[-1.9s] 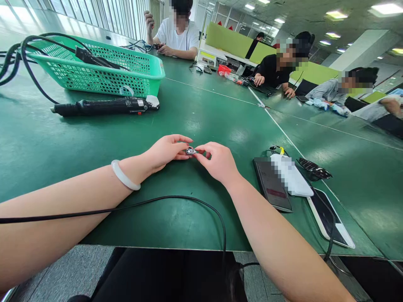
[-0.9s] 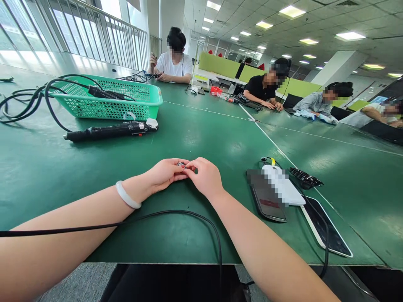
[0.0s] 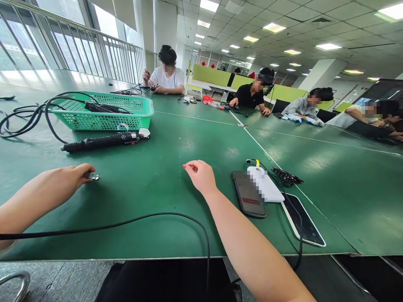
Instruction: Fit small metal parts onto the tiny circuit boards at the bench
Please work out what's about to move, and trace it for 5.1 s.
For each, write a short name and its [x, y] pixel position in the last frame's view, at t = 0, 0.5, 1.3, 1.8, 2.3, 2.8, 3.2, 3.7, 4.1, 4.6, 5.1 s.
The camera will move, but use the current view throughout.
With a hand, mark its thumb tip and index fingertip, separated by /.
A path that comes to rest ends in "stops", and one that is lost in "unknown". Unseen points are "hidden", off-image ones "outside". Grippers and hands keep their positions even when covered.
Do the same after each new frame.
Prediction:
tiny blue circuit board: hidden hidden hidden [170, 164] [171, 167] [172, 168] [174, 168] [176, 171] [174, 171] [165, 163] [168, 165]
left hand: [92, 179]/[92, 177] [91, 182]/[100, 179] [154, 174]/[156, 174] [171, 162]/[176, 160] [171, 165]/[177, 162] [175, 168]/[179, 165] [178, 172]/[180, 162] [179, 175]/[182, 163] [178, 171]/[183, 168] [169, 165]/[172, 161] [171, 165]/[174, 161]
right hand: [185, 164]/[185, 169] [185, 165]/[185, 171] [188, 162]/[187, 170] [182, 182]/[176, 178] [179, 174]/[176, 176] [178, 172]/[173, 172] [181, 170]/[177, 172] [181, 169]/[178, 172] [177, 171]/[177, 173] [172, 181]/[171, 179] [181, 175]/[177, 180]

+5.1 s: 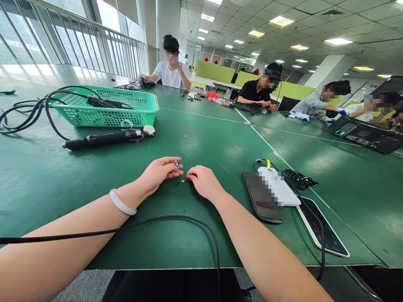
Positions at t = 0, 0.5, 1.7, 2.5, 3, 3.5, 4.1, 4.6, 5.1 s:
tiny blue circuit board: [176, 164] [180, 168] [182, 169] [183, 170] [183, 172] [183, 171] [185, 173] [182, 169] [178, 166]
left hand: [179, 165]/[182, 160] [185, 168]/[184, 164] [182, 174]/[186, 165] [186, 175]/[186, 168] [188, 176]/[184, 170] [186, 176]/[184, 169] [188, 179]/[185, 172] [186, 179]/[185, 173] [180, 169]/[179, 163]
right hand: [189, 175]/[186, 180] [191, 170]/[188, 174] [193, 174]/[190, 169] [195, 168]/[190, 161] [190, 170]/[183, 160] [189, 170]/[181, 166] [192, 168]/[189, 172] [188, 171]/[181, 174] [184, 181]/[184, 182]

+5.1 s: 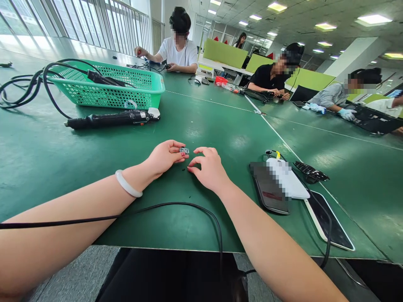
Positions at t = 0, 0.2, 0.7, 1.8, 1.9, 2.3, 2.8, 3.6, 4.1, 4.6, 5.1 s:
tiny blue circuit board: [184, 151] [184, 151] [184, 154] [193, 164] [192, 162] [193, 161] [188, 154] [185, 152] [188, 155] stops
left hand: [186, 153]/[185, 147] [186, 155]/[186, 149] [185, 155]/[186, 150] [195, 162]/[196, 163] [195, 161]/[197, 163] [195, 161]/[197, 161] [189, 154]/[192, 151] [188, 155]/[188, 148] [192, 161]/[190, 152] stops
right hand: [190, 167]/[189, 168] [192, 165]/[190, 169] [199, 160]/[195, 165] [197, 159]/[195, 164] [198, 158]/[195, 162] [198, 155]/[193, 159] [201, 152]/[195, 153] [194, 156]/[194, 160] [195, 156]/[195, 160] [198, 152]/[201, 156] [195, 156]/[194, 155]

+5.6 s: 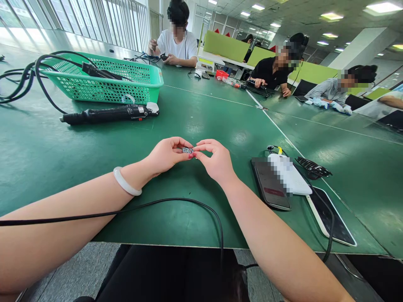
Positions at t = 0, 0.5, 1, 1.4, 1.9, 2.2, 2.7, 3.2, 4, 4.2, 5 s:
right hand: [194, 152]/[192, 151] [198, 157]/[195, 157] [199, 161]/[199, 161] [203, 159]/[201, 164] [205, 156]/[199, 153] [206, 156]/[203, 161] [207, 159]/[203, 162] [204, 154]/[201, 158] [202, 156]/[200, 161] [201, 154]/[200, 159] [196, 153]/[194, 156]

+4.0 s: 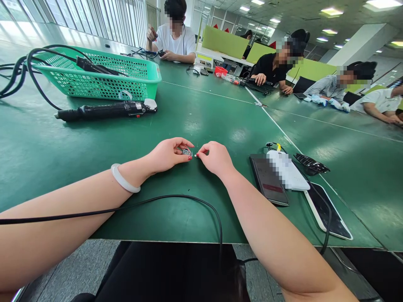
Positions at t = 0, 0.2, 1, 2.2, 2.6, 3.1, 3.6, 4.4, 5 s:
tiny blue circuit board: [187, 152] [186, 151] [185, 150] [186, 151] [187, 150] [188, 152] [189, 153] [194, 147] [185, 148]
left hand: [191, 158]/[192, 148] [192, 158]/[193, 148] [192, 156]/[193, 148] [192, 159]/[193, 149] [193, 157]/[194, 146] [193, 156]/[193, 146] [195, 159]/[196, 149] [192, 163]/[191, 138] [190, 147]/[193, 148]
right hand: [200, 153]/[198, 158] [200, 151]/[198, 156] [194, 149]/[192, 153] [194, 151]/[191, 154] [197, 148]/[192, 151] [191, 156]/[188, 150] [193, 154]/[191, 153] [197, 150]/[196, 148] [181, 152]/[183, 152]

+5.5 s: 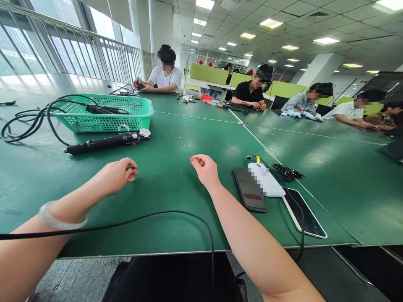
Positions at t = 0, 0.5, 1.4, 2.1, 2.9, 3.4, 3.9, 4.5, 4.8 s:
tiny blue circuit board: [130, 169] [110, 179] hidden hidden hidden hidden hidden hidden hidden
left hand: [136, 172]/[135, 170] [114, 178]/[116, 182] unknown
right hand: [191, 158]/[191, 160] [190, 159]/[190, 160] [190, 166]/[187, 167] [186, 181]/[182, 183] [185, 169]/[182, 168] [187, 167]/[185, 169] stops

